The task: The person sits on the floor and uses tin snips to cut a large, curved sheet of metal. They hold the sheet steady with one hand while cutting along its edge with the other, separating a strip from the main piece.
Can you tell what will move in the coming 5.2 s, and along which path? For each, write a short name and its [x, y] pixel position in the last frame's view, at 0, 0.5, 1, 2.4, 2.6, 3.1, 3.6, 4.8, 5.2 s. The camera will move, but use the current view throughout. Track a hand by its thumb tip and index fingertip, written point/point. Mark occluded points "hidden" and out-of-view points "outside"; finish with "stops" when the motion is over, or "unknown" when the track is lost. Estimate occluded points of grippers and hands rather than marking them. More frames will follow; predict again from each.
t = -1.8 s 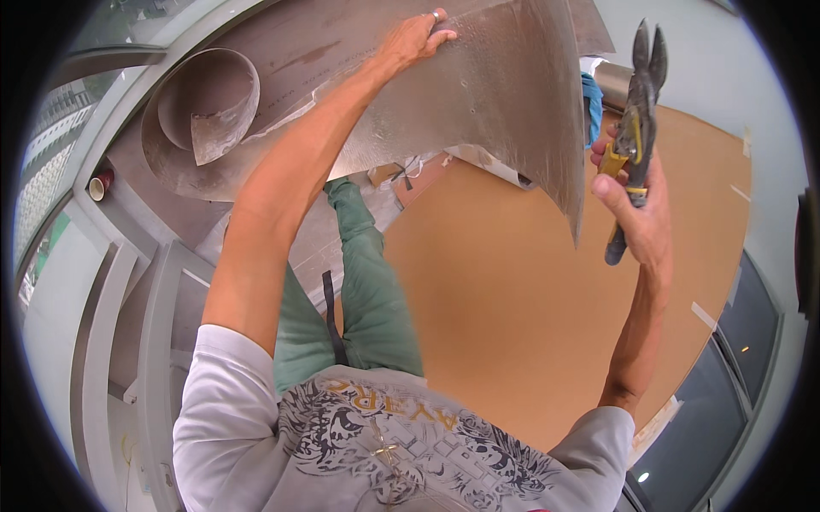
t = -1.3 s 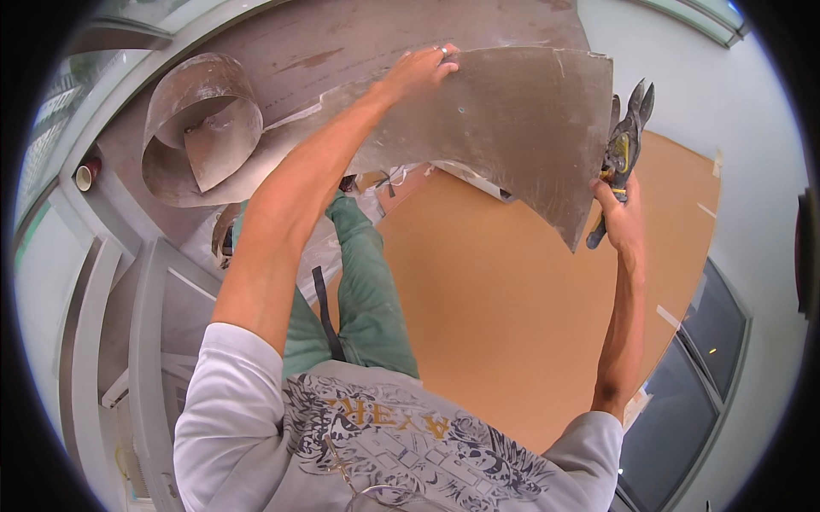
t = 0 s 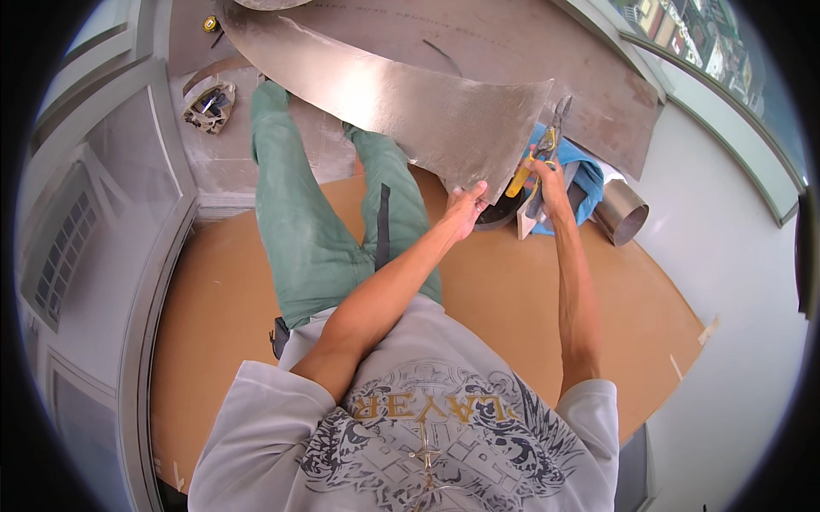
tin snips with yellow and grey handles: [545, 150] [565, 220] [561, 199] [554, 205] [553, 206] [548, 205] [543, 209] [533, 217] [531, 212]
large curled metal sheet: [378, 96] [404, 106] [409, 110] [400, 107] [400, 104] stops
left hand: [484, 181]/[476, 179] [494, 184]/[485, 186] [499, 191]/[487, 186] [501, 199]/[492, 188] [499, 198]/[496, 194] [491, 196]/[487, 191] [491, 197]/[488, 193] [493, 203]/[491, 200] [497, 202]/[496, 200]
right hand: [530, 162]/[531, 149] [574, 245]/[573, 233] [574, 219]/[575, 210] [562, 222]/[564, 218] [561, 220]/[560, 211] [552, 223]/[554, 218] [544, 221]/[548, 220] [525, 226]/[533, 231] [526, 227]/[537, 224]

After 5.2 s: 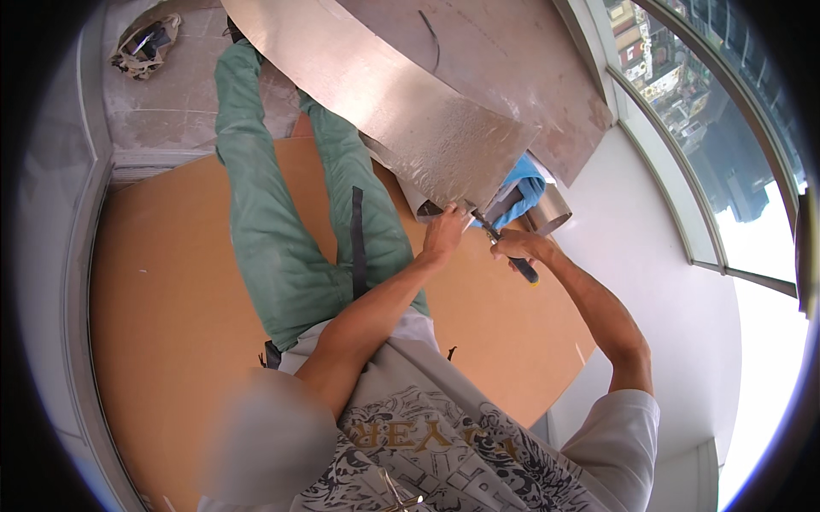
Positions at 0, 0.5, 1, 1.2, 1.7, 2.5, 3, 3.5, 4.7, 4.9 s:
tin snips with yellow and grey handles: [500, 241] [502, 239] [499, 235] [529, 204] [512, 108] [572, 139] [591, 294] [575, 322] [529, 235] [531, 194]
large curled metal sheet: [375, 87] [373, 84] [341, 61] [327, 58] [318, 54] [315, 50] [345, 44] [334, 38] [377, 32] [390, 23]
left hand: [464, 218]/[462, 214] [466, 212]/[459, 206] [440, 155]/[440, 160] [450, 149]/[448, 152] [462, 184]/[457, 186] [402, 163]/[427, 177] [416, 185]/[403, 166] [394, 191]/[362, 148] [385, 120]/[392, 110] [402, 107]/[400, 99]
right hand: [495, 257]/[501, 250] [501, 251]/[504, 245] [495, 255]/[500, 241] [516, 220]/[525, 205] [489, 115]/[508, 110] [550, 138]/[538, 132] [566, 286]/[566, 267] [555, 315]/[550, 288] [500, 230]/[502, 221] [501, 190]/[503, 184]

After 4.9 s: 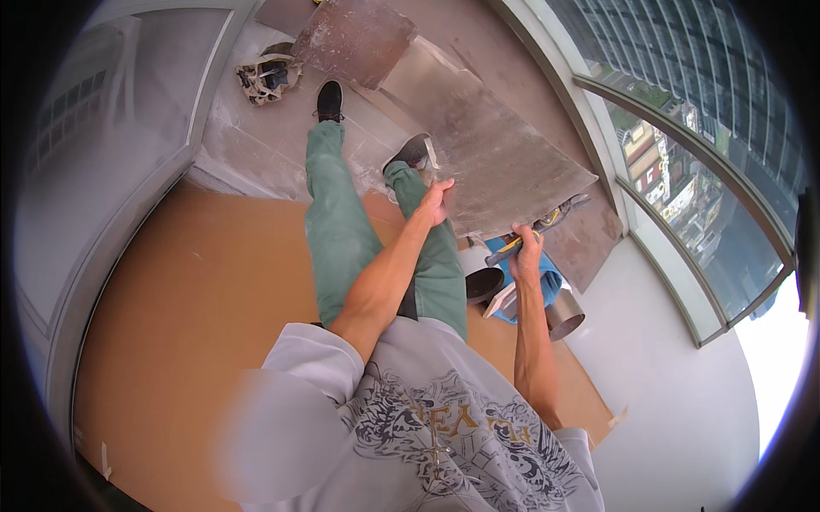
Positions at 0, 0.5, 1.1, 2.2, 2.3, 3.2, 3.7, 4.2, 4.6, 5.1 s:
tin snips with yellow and grey handles: [538, 228] [526, 215] [529, 212] [519, 198] [521, 199] [576, 316] [584, 293] [527, 273] [502, 228] [465, 211]
large curled metal sheet: [455, 115] [465, 123] [462, 126] [450, 114] [451, 113] [458, 127] [477, 157] [471, 128] [423, 125] [401, 138]
left hand: [453, 181]/[450, 178] [464, 217]/[467, 225] [469, 225]/[463, 211] [463, 201]/[459, 203] [467, 210]/[461, 210] [424, 142]/[419, 140] [421, 132]/[406, 122] [407, 61]/[395, 57] [362, 154]/[360, 163] [411, 216]/[402, 220]
right hand: [518, 224]/[519, 223] [509, 217]/[514, 209] [511, 211]/[513, 206] [500, 197]/[502, 190] [502, 201]/[506, 193] [574, 301]/[568, 280] [571, 292]/[566, 278] [527, 257]/[522, 242] [485, 225]/[487, 226] [443, 214]/[446, 205]

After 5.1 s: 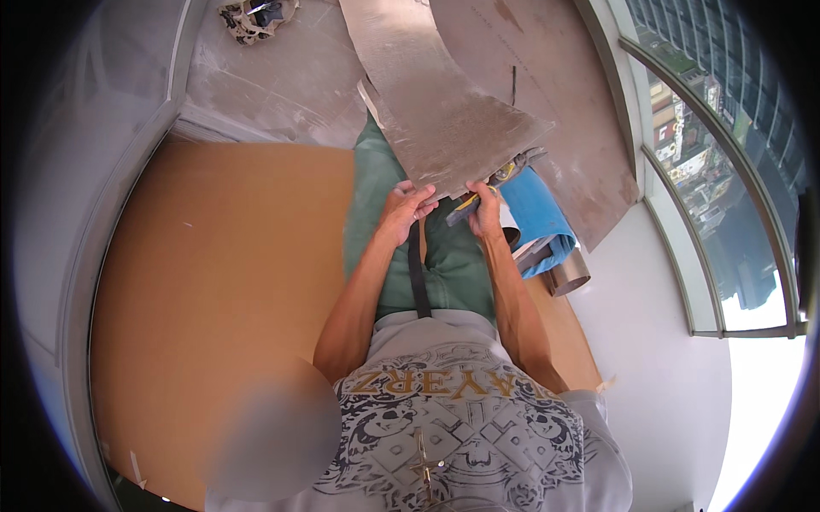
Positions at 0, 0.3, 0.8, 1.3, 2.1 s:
tin snips with yellow and grey handles: [493, 183] [490, 171] [527, 207] [533, 228] [537, 212]
large curled metal sheet: [423, 90] [417, 83] [434, 90] [445, 99] [465, 102]
left hand: [431, 185]/[419, 184] [436, 187]/[426, 179] [453, 192]/[449, 187] [477, 204]/[473, 193] [491, 203]/[487, 194]
right hand: [469, 185]/[472, 172] [466, 172]/[469, 157] [521, 229]/[516, 200] [530, 237]/[529, 242] [532, 218]/[539, 229]

